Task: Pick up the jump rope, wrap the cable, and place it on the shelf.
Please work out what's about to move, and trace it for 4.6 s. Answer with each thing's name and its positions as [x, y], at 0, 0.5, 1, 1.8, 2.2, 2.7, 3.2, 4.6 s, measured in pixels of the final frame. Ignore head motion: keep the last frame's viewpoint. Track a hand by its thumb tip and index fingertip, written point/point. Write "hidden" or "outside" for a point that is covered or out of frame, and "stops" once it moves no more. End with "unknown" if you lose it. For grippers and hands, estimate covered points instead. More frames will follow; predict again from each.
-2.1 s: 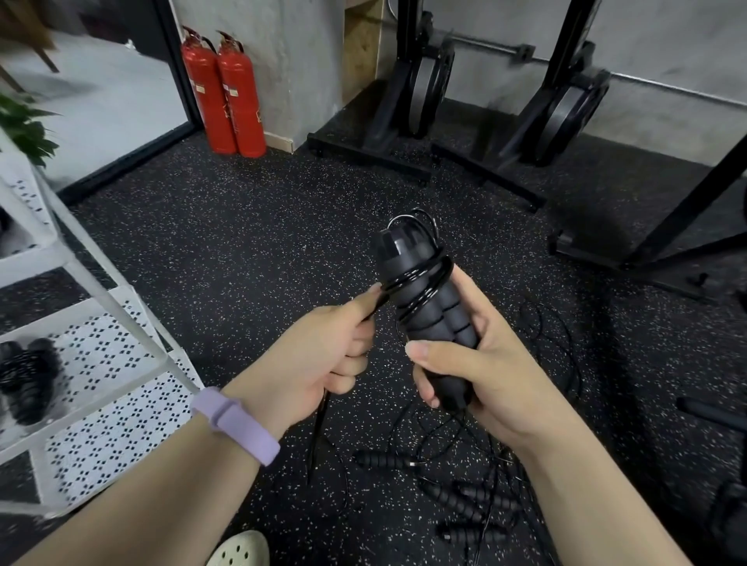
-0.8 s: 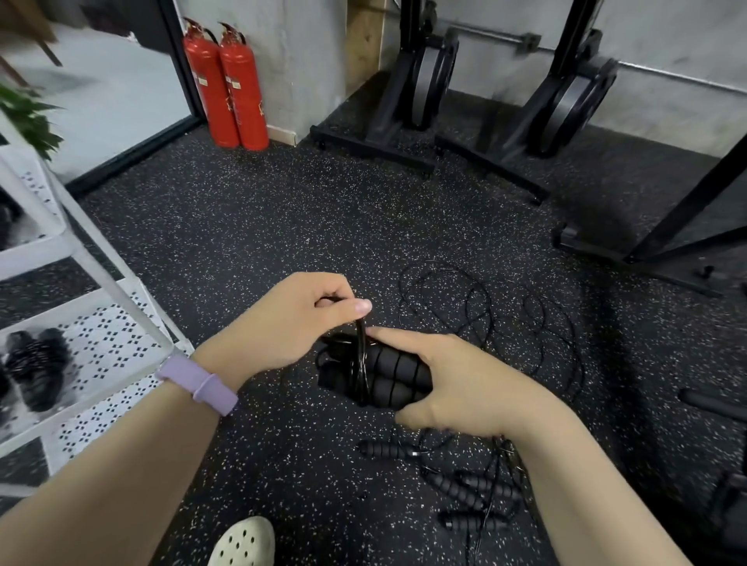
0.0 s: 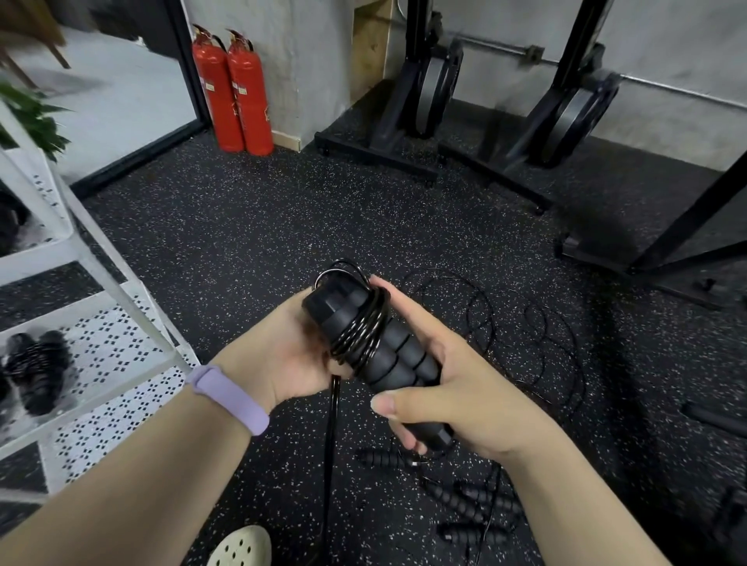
black jump rope with foam handles: [376, 348] [378, 340] [452, 283] [469, 285] [469, 286] [466, 283] [453, 287] [417, 379]
left hand: [358, 292]/[357, 306] [367, 300]/[372, 317] [429, 329]/[441, 398] [449, 356]/[466, 380] [443, 364]/[448, 347] [449, 364]/[419, 329] [449, 372]/[416, 333] [407, 340]/[376, 360]
right hand: [372, 410]/[367, 278] [371, 394]/[367, 276] [416, 301]/[452, 249] [431, 299]/[488, 248] [433, 298]/[494, 248] [428, 298]/[494, 248] [415, 305]/[478, 249] [417, 429]/[392, 330]

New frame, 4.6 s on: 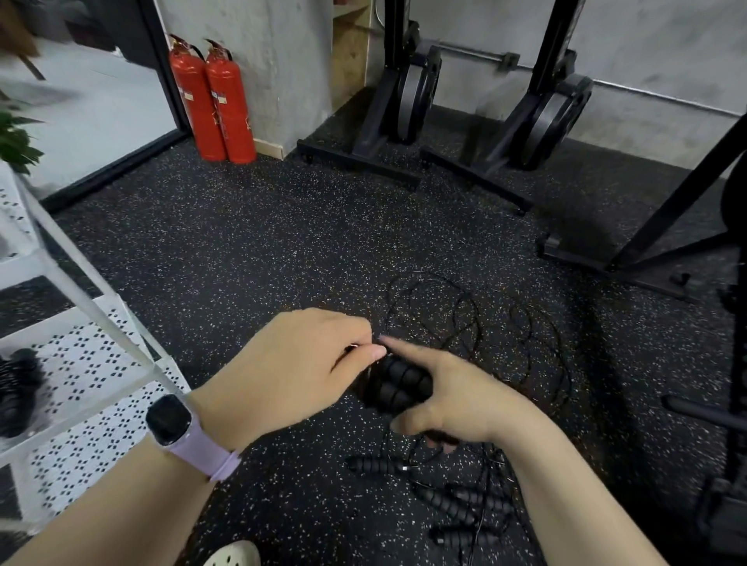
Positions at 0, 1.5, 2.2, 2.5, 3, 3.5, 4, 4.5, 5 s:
black jump rope with foam handles: [394, 383] [367, 341] [461, 276] [487, 282] [444, 287] [430, 285] [452, 315] [353, 434] [365, 351]
left hand: [382, 343]/[351, 365] [342, 289]/[354, 289] [358, 320]/[341, 325] [350, 310]/[316, 343] [366, 331]/[327, 261] [376, 307]/[369, 351] [352, 299]/[313, 349] [368, 352]/[321, 382] [367, 342]/[355, 353]
right hand: [397, 433]/[371, 335] [371, 396]/[337, 299] [437, 298]/[456, 259] [458, 298]/[497, 253] [437, 313]/[431, 277] [432, 313]/[422, 275] [429, 338]/[468, 276] [379, 482]/[339, 395] [372, 409]/[371, 306]

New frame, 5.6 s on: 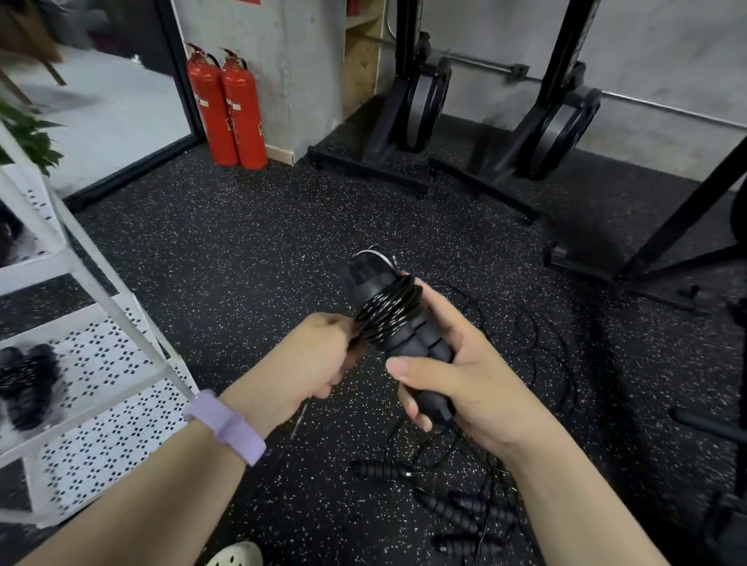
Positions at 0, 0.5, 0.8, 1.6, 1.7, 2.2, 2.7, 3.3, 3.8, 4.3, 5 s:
black jump rope with foam handles: [397, 324] [442, 311] [423, 342] [372, 478] [372, 473] [387, 413] [398, 346] [392, 336] [409, 336] [374, 357] [409, 391]
left hand: [349, 326]/[354, 347] [366, 328]/[336, 339] [386, 356]/[357, 355] [413, 423]/[336, 402] [421, 404]/[353, 410] [419, 351]/[374, 381] [403, 290]/[366, 330] [385, 273]/[336, 324] [355, 263]/[350, 300] [356, 284]/[344, 296] [403, 316]/[400, 291]
right hand: [380, 376]/[390, 278] [418, 338]/[455, 262] [405, 384]/[415, 295] unknown

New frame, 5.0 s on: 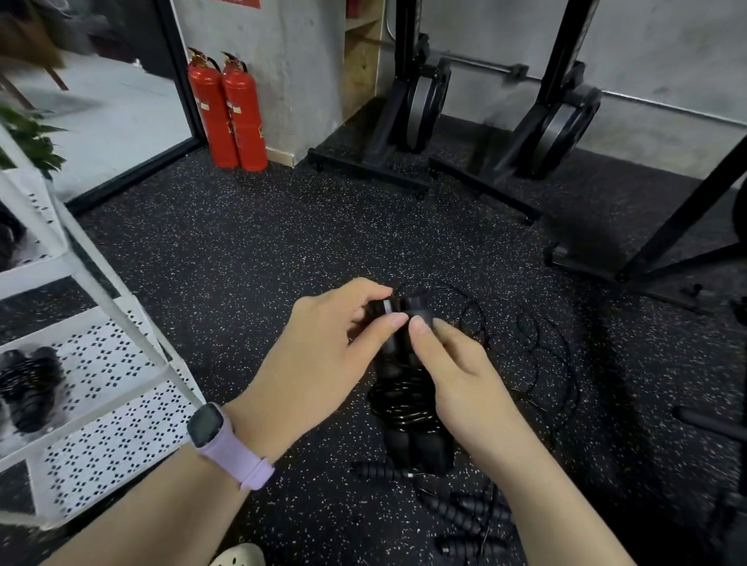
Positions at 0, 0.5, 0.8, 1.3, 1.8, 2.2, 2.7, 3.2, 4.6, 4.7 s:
black jump rope with foam handles: [409, 391] [396, 351] [384, 375] [397, 331] [411, 348] [382, 349] [371, 358] [372, 374] [428, 394] [432, 396]
left hand: [402, 316]/[399, 291] [360, 274]/[354, 280] [361, 273]/[364, 301] [352, 282]/[353, 308] [396, 309]/[387, 333] [332, 262]/[329, 293] [336, 263]/[349, 311] [326, 268]/[346, 315] [424, 313]/[439, 332] [425, 308]/[437, 338]
right hand: [404, 321]/[384, 336] [364, 380]/[372, 351] [369, 401]/[407, 296] [373, 374]/[386, 321] [375, 365]/[403, 313] [359, 374]/[358, 342] [349, 396]/[349, 351] [351, 416]/[350, 326] [441, 300]/[423, 327] [447, 300]/[428, 332]

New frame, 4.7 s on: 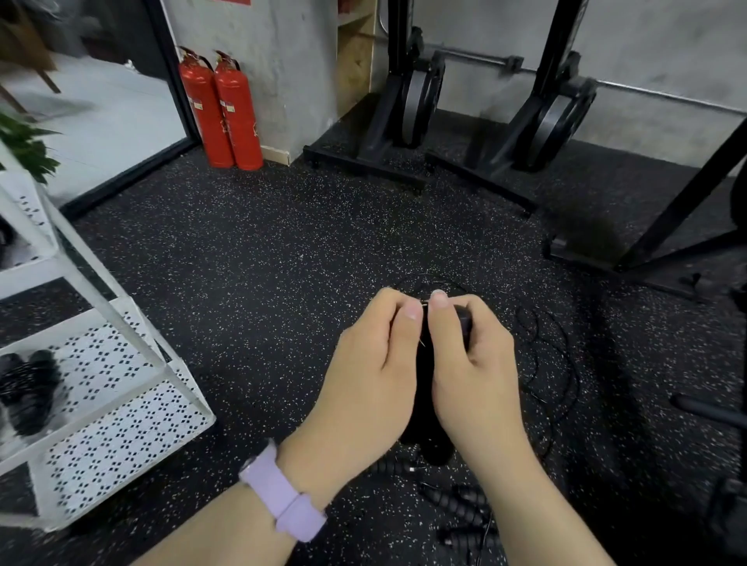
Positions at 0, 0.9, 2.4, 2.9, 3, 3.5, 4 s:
black jump rope with foam handles: [425, 387] [404, 397] [333, 270] [184, 338] [156, 360] [54, 385] [86, 369]
left hand: [417, 300]/[430, 330] [401, 320]/[416, 344] [296, 290]/[309, 275] [159, 356]/[155, 371] [132, 384]/[134, 396] [27, 407]/[22, 421] [65, 376]/[68, 390]
right hand: [439, 291]/[421, 324] [426, 308]/[420, 315] [335, 279]/[324, 267] [164, 350]/[166, 330] [140, 377]/[139, 352] [31, 404]/[35, 392] [73, 377]/[73, 384]

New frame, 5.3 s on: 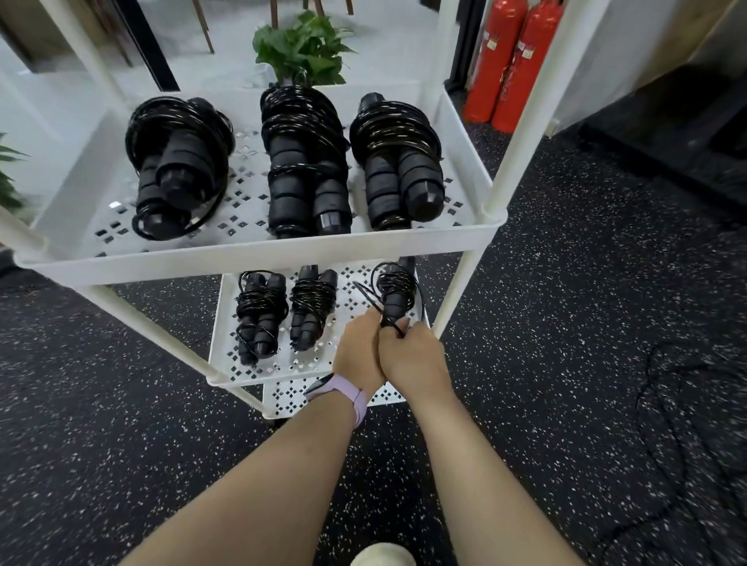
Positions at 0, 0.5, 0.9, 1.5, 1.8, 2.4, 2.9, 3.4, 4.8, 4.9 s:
left hand: [394, 328]/[386, 323] [373, 346]/[367, 363] [383, 369]/[376, 366] [642, 483]/[641, 487] outside outside/[641, 560] outside/[579, 556] outside outside outside
right hand: [393, 326]/[396, 331] [398, 342]/[410, 342] [417, 398]/[420, 407] outside outside outside outside outside outside outside

